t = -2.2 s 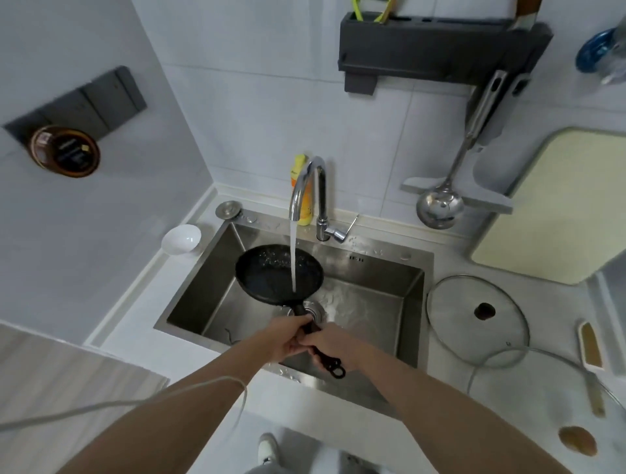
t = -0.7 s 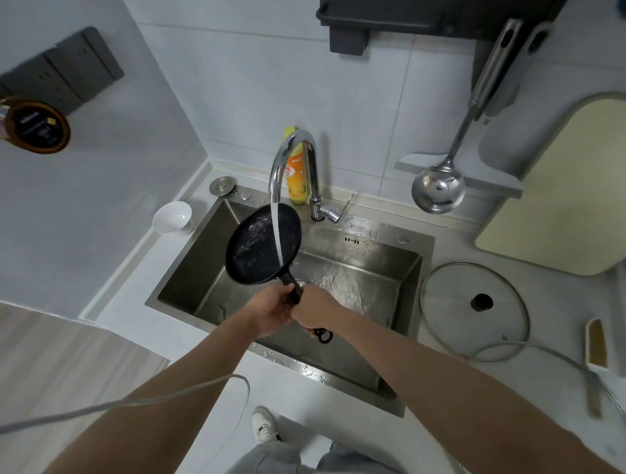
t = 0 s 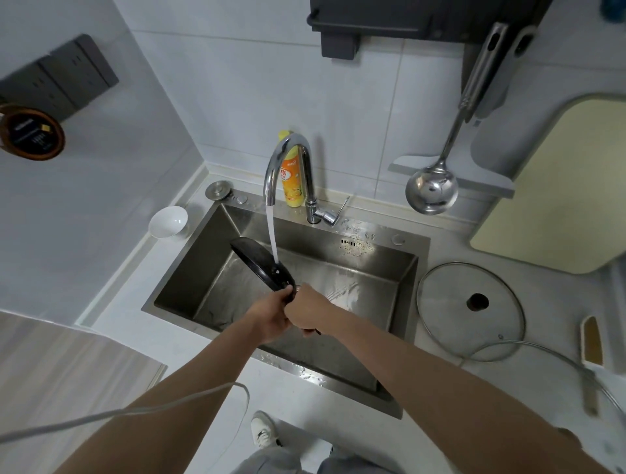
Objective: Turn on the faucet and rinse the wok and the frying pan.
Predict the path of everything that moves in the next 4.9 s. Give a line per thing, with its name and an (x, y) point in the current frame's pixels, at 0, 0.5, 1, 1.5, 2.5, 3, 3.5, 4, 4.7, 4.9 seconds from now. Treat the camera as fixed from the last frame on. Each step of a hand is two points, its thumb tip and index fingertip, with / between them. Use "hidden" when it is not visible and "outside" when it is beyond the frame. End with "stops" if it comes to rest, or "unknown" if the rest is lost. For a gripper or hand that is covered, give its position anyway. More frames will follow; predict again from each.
small black frying pan with dark handle: (260, 263) (274, 270) (255, 259) (276, 258) (271, 264) (250, 234) (266, 268) (249, 254) (250, 261) (250, 265)
left hand: (292, 289)/(303, 295) (311, 297)/(314, 302) (308, 300)/(311, 306) (313, 293)/(310, 301) (312, 306)/(318, 308) (308, 295)/(308, 293) (313, 299)/(315, 304) (310, 297)/(313, 300) (306, 296)/(311, 302) (296, 291)/(299, 300)
right hand: (292, 306)/(293, 298) (304, 318)/(304, 317) (307, 332)/(306, 329) (303, 317)/(309, 317) (306, 321)/(315, 329) (297, 314)/(307, 307) (301, 314)/(311, 317) (300, 316)/(310, 312) (294, 322)/(300, 319) (284, 312)/(286, 316)

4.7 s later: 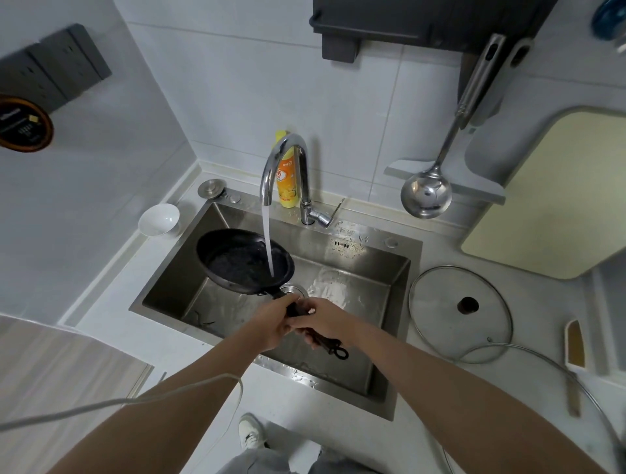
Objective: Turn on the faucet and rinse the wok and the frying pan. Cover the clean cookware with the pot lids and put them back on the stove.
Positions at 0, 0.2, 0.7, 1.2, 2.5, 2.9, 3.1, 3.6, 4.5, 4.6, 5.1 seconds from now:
small black frying pan with dark handle: (245, 261) (244, 264) (221, 251) (232, 242) (337, 276) (337, 276) (320, 263) (274, 300) hidden hidden hidden
small glass lid with dark knob: (461, 313) (461, 313) (461, 313) (461, 313) (461, 309) (442, 292) (419, 292) (354, 310) hidden hidden hidden
left hand: (300, 297)/(304, 304) (290, 293)/(293, 301) (256, 289)/(253, 285) (254, 281)/(253, 281) (326, 298)/(321, 300) (322, 295)/(318, 297) (310, 296)/(309, 302) (286, 303)/(278, 307) unknown
right hand: (288, 323)/(294, 320) (278, 313)/(280, 317) (324, 225)/(327, 231) (320, 224)/(338, 199) (456, 303)/(467, 299) (442, 289)/(451, 282) (422, 289)/(429, 284) (370, 309)/(375, 306) unknown

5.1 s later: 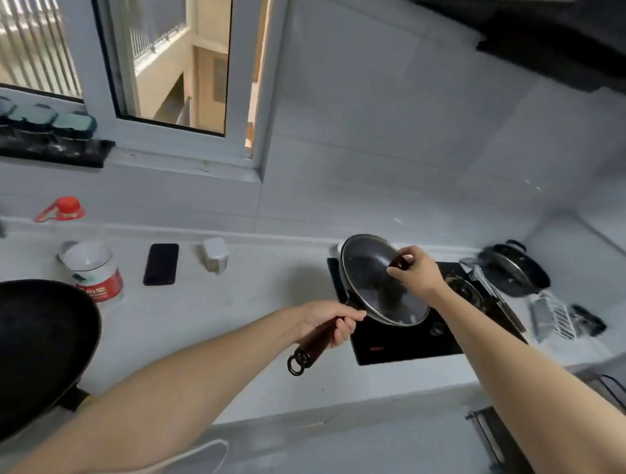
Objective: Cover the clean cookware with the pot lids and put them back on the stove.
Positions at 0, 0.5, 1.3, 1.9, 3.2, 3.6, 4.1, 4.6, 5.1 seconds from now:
small black frying pan with dark handle: (381, 281) (403, 281) (389, 277) (382, 276) stops
small glass lid with dark knob: (384, 279) (406, 284) (390, 281) (395, 271) hidden hidden hidden hidden (386, 270)
left hand: (364, 319)/(354, 322) (385, 304)/(381, 304) (373, 289)/(370, 299) (325, 268)/(323, 273) outside outside outside outside outside
right hand: (387, 270)/(396, 258) (411, 273)/(418, 265) (395, 268)/(399, 260) (368, 255)/(371, 250) outside outside outside outside (92, 416)/(136, 388)

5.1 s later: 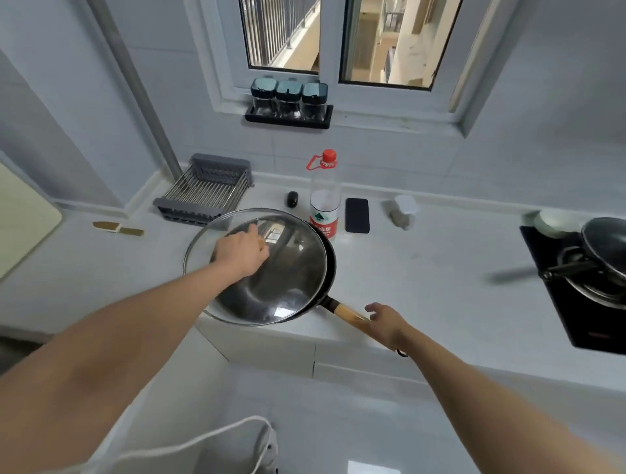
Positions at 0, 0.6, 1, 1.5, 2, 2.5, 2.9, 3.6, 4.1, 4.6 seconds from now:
large glass lid with wooden knob: (255, 266) (270, 266) (272, 266) (273, 272) (268, 280) (316, 315) (516, 378) outside outside outside
large black wok with wooden handle: (272, 269) (271, 270) (272, 270) (272, 273) (270, 279) (320, 308) (507, 377) outside outside outside
left hand: (266, 243)/(251, 231) (278, 247)/(264, 239) (283, 253)/(264, 235) (325, 338)/(316, 357) (317, 348)/(318, 354) (366, 416)/(369, 420) outside outside outside outside
right hand: (351, 319)/(367, 309) (345, 323)/(348, 319) (341, 329)/(347, 329) (316, 364)/(318, 365) (313, 377)/(303, 375) (349, 452)/(343, 457) outside outside outside outside

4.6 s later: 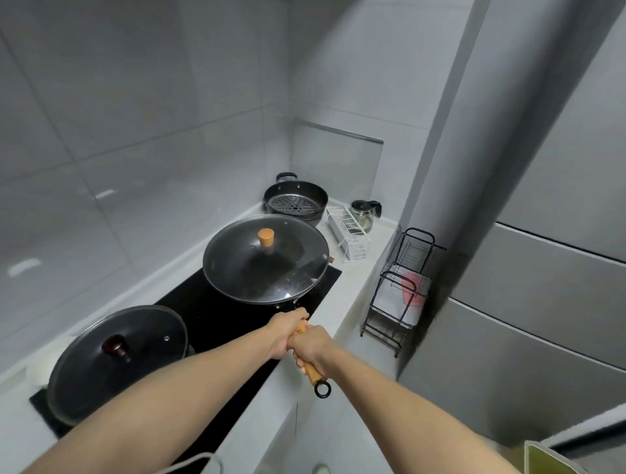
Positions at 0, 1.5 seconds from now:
large glass lid with wooden knob: (266, 256) (246, 241)
large black wok with wooden handle: (266, 262) (247, 247)
left hand: (308, 316)/(306, 322) (222, 315)/(228, 309)
right hand: (296, 348)/(295, 345) (225, 303)/(211, 325)

